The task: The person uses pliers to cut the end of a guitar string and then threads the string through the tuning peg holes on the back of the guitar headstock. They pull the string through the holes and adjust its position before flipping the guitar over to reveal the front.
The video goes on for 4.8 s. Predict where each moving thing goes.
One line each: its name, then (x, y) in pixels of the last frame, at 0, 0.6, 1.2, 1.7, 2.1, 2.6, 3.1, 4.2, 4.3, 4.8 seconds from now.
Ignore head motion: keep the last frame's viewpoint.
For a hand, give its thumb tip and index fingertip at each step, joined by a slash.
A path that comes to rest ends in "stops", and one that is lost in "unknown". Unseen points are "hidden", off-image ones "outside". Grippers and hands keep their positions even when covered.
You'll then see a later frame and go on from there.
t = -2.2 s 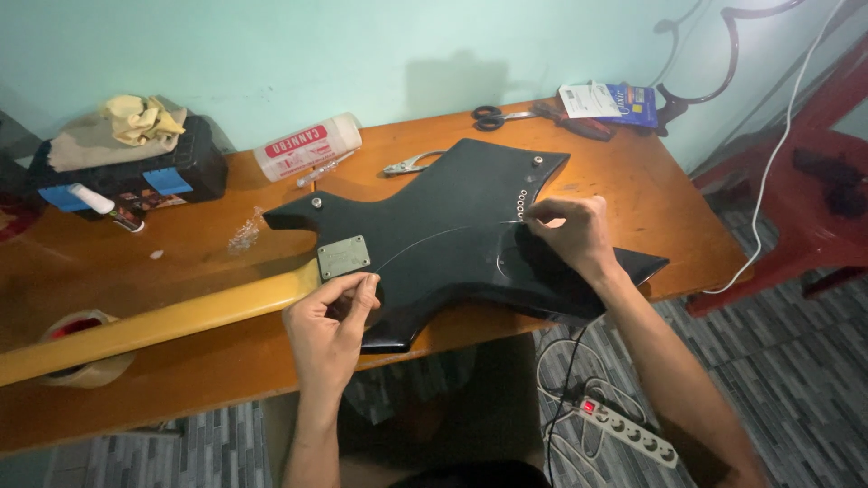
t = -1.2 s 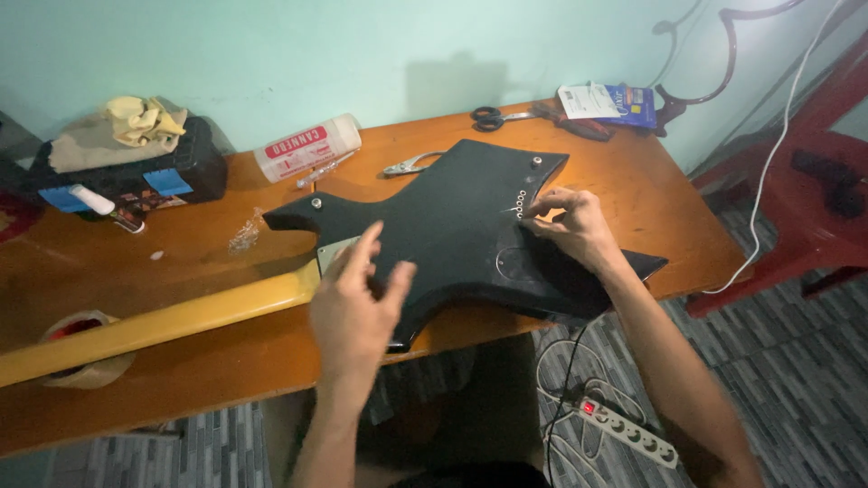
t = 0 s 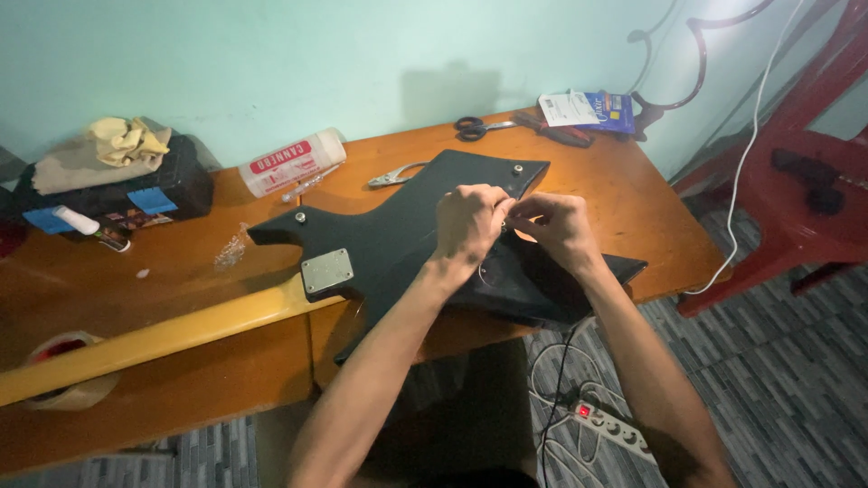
left hand: (510, 198)/(508, 208) (506, 207)/(504, 211) (505, 214)/(503, 219) (502, 216)/(500, 219) stops

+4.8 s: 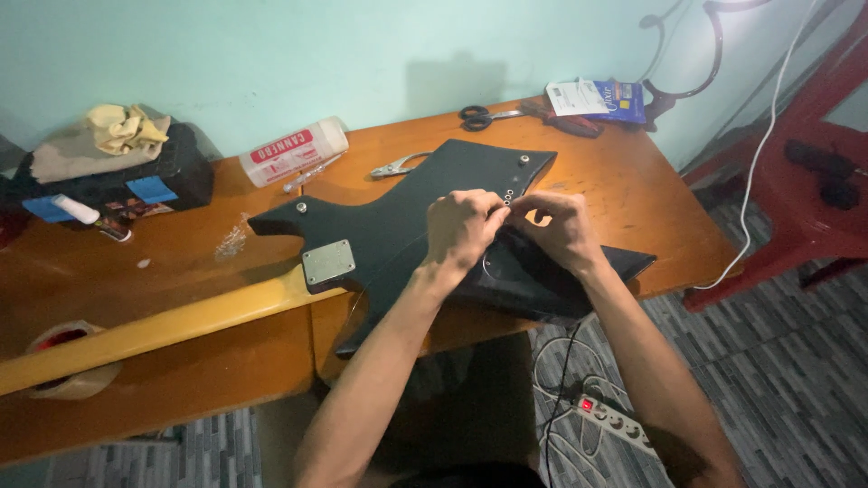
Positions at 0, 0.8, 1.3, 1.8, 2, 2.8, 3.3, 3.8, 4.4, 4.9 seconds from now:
black electric guitar: (414, 241) (414, 241) (414, 241) (414, 241) (414, 241) (414, 241) (420, 242) (426, 236) (434, 231) (434, 232)
thin metal guitar string: (401, 251) (399, 252) (399, 252) (404, 254) (405, 254) (449, 236) (462, 228) (475, 217) (477, 209) (487, 213)
left hand: (503, 207)/(503, 212) (505, 207)/(501, 209) (503, 208)/(503, 209) (506, 213)/(502, 222) (511, 213)/(508, 221) (361, 270)/(354, 242) (140, 322)/(161, 319) (94, 327)/(121, 325) (57, 317)/(79, 331) (61, 322)/(89, 315)
right hand: (509, 219)/(504, 208) (510, 223)/(510, 212) (513, 225)/(506, 215) (509, 224)/(504, 212) (515, 221)/(510, 213) (518, 213)/(509, 213) (507, 214)/(510, 216) (522, 206)/(524, 208) (536, 204)/(535, 200) (523, 217)/(522, 199)

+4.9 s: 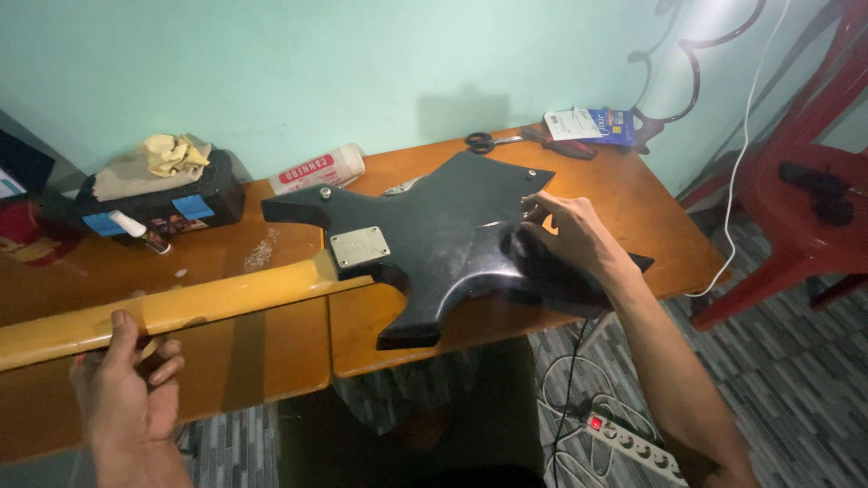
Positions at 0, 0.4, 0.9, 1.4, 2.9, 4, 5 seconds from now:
thin metal guitar string: (491, 224) (504, 202) (508, 198) (513, 204) (509, 205) (613, 212) hidden
left hand: (123, 312)/(144, 308) (124, 309)/(148, 313) (101, 295)/(126, 316) (100, 298)/(117, 303) (105, 303)/(125, 323) (108, 306)/(127, 299) (111, 312)/(125, 316)
right hand: (523, 227)/(523, 211) (531, 211)/(535, 210) (533, 216)/(536, 211) (538, 212)/(535, 211) (514, 219)/(506, 209) (560, 167)/(548, 206) (562, 242)/(518, 226)

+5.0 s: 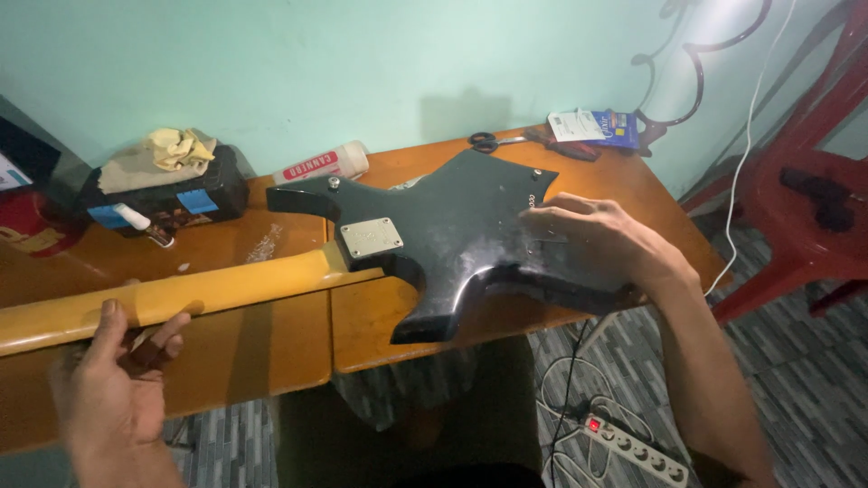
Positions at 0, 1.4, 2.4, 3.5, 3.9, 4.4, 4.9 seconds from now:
left hand: (117, 302)/(130, 307) (117, 306)/(134, 312) (113, 307)/(130, 321) (168, 270)/(177, 276) (145, 286)/(151, 293) (146, 286)/(153, 295) (142, 287)/(150, 303)
right hand: (565, 242)/(522, 225) (571, 228)/(540, 219) (621, 212)/(603, 215) (580, 234)/(577, 218) (561, 216)/(552, 214) (564, 214)/(554, 216) (581, 208)/(565, 213)

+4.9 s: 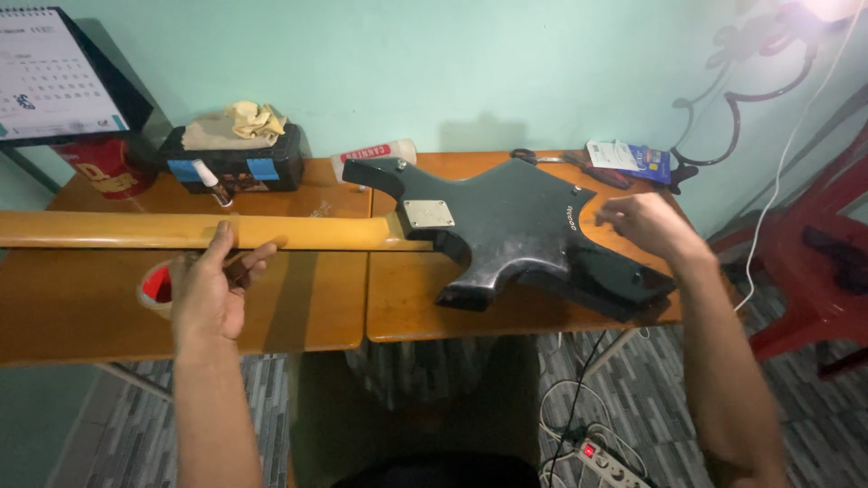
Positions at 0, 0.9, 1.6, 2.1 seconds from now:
black electric guitar: (494, 220) (505, 214) (533, 184) (532, 192)
left hand: (228, 220)/(229, 236) (226, 186)/(222, 190) (259, 88)/(256, 120) (248, 116)/(249, 120)
right hand: (615, 221)/(598, 224) (536, 285)/(543, 278) (493, 285)/(483, 296) (678, 180)/(652, 210)

